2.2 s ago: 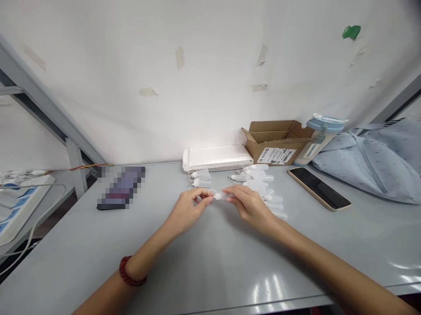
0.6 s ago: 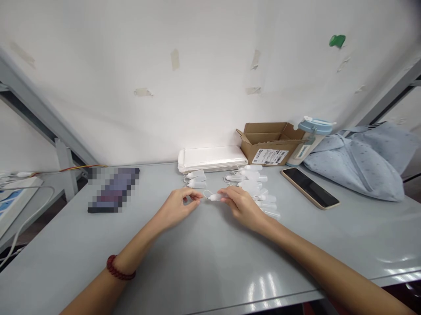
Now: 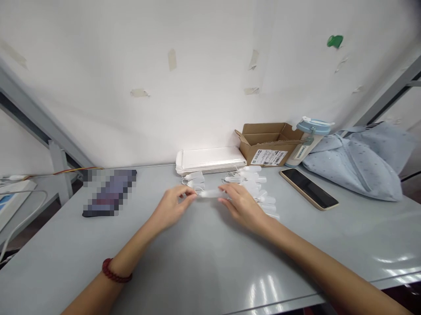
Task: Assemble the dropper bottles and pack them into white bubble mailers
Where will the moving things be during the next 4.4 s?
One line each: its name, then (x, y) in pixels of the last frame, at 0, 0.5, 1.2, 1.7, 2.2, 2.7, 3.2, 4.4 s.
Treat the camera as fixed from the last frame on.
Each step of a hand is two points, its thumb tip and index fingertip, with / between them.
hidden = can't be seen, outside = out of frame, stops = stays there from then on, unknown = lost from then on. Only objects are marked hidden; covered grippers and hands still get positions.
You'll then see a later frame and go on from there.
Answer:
small translucent dropper bottle: (209, 194) (196, 187) stops
small translucent dropper bottle: hidden hidden (231, 173) (225, 168) (230, 176) (223, 196) (225, 198) (226, 201)
left hand: (195, 194)/(197, 198) (185, 184)/(187, 180) (226, 217)/(231, 220) unknown
right hand: (223, 197)/(218, 189) (233, 185)/(231, 183) (228, 186)/(229, 181) (226, 178)/(223, 174) (239, 183)/(231, 184) (237, 199)/(229, 198) (240, 203)/(230, 195) (243, 203)/(230, 194)

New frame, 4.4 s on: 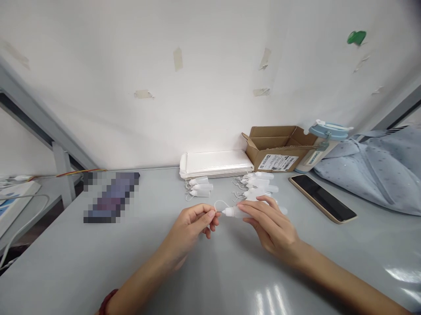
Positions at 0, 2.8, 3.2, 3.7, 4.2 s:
small translucent dropper bottle: (234, 213) (208, 205) (207, 203) (210, 208) (204, 200)
left hand: (217, 209)/(220, 221) (197, 204)/(196, 209) (199, 200)/(195, 210) (203, 207)/(200, 215) (190, 200)/(190, 208)
right hand: (252, 215)/(239, 207) (212, 274)/(196, 283) (213, 208)/(211, 201) (219, 211)/(213, 206) (253, 199)/(238, 199)

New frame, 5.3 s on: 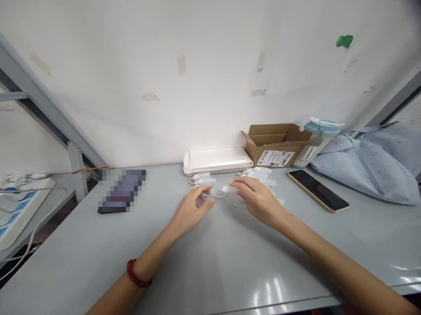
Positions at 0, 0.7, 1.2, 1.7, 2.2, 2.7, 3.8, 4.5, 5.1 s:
small translucent dropper bottle: (230, 188) (226, 193) (226, 193) (225, 193) (225, 194) (224, 204) (221, 204) (204, 194) (208, 193)
left hand: (214, 198)/(214, 187) (215, 196)/(218, 201) (214, 195)/(219, 198) (213, 194)/(218, 199) (213, 195)/(219, 201) (216, 207)/(220, 220) (214, 206)/(214, 217) (191, 187)/(193, 191) (202, 198)/(206, 193)
right hand: (241, 189)/(230, 186) (239, 194)/(228, 191) (240, 194)/(228, 191) (238, 194)/(227, 191) (240, 195)/(227, 191) (241, 204)/(222, 201) (243, 206)/(221, 202) (251, 186)/(246, 187) (264, 175)/(256, 173)

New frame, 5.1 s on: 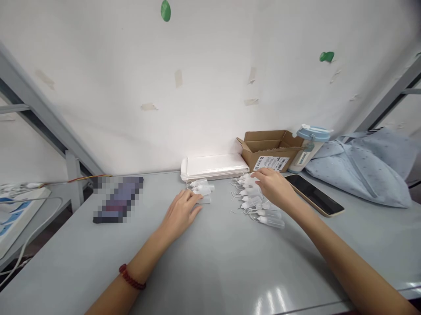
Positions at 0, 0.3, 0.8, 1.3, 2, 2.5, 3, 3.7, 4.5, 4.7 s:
left hand: (199, 206)/(203, 200) (198, 203)/(202, 200) (199, 202)/(203, 193) (198, 203)/(203, 193) (199, 204)/(203, 193) (183, 192)/(182, 187) (189, 193)/(191, 188) (184, 193)/(189, 187) (191, 197)/(197, 191) (191, 197)/(198, 191)
right hand: (259, 181)/(252, 179) (257, 182)/(253, 180) (259, 185)/(251, 182) (214, 188)/(206, 185) (223, 192)/(201, 184) (215, 203)/(211, 194) (211, 205)/(204, 200) (233, 187)/(229, 186) (258, 178)/(254, 171) (259, 176)/(253, 171)

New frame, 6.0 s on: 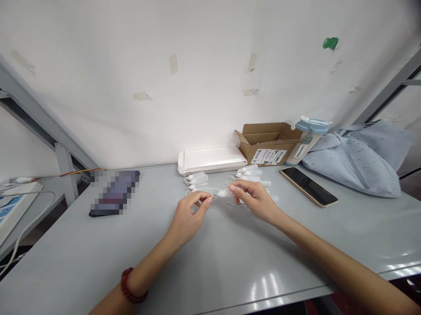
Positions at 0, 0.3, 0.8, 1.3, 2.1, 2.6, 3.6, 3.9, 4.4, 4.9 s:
small translucent dropper bottle: (226, 193) (226, 193) (226, 194) (225, 198) (223, 200) (225, 203) (200, 197) (202, 197) (202, 197) hidden
small translucent dropper bottle: hidden hidden hidden hidden hidden hidden (250, 173) (250, 178) (241, 173) (229, 185)
left hand: (211, 198)/(214, 204) (210, 199)/(213, 204) (211, 199)/(213, 205) (211, 202)/(213, 209) (216, 207)/(216, 207) (213, 207)/(214, 213) (189, 187)/(190, 188) (186, 186)/(188, 184) (199, 190)/(200, 186) (208, 195)/(211, 198)
right hand: (231, 187)/(234, 200) (231, 186)/(235, 200) (231, 186)/(238, 202) (228, 191)/(229, 202) (227, 193)/(233, 209) (227, 192)/(229, 206) (256, 175)/(251, 175) (255, 179)/(251, 177) (247, 169)/(246, 166) (237, 181)/(236, 178)

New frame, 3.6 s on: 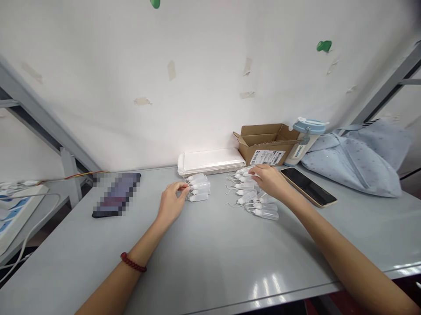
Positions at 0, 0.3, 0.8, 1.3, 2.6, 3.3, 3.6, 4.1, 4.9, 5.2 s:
small translucent dropper bottle: (249, 173) (248, 178) (239, 173) (227, 185) (225, 189) (224, 191) (223, 193) (222, 199) (225, 192) (222, 198)
left hand: (188, 188)/(189, 189) (185, 187)/(187, 185) (198, 191)/(199, 187) (206, 195)/(209, 198) (208, 198)/(211, 204) (208, 199)/(212, 206) (208, 201)/(212, 208) (208, 206)/(213, 214) (207, 203)/(213, 207) (210, 202)/(212, 212)
right hand: (254, 176)/(249, 176) (253, 180)/(250, 177) (244, 170)/(243, 167) (234, 181)/(233, 179) (231, 184)/(230, 185) (230, 186)/(231, 188) (228, 188)/(229, 191) (226, 195)/(227, 197) (229, 186)/(230, 190) (226, 191)/(226, 195)

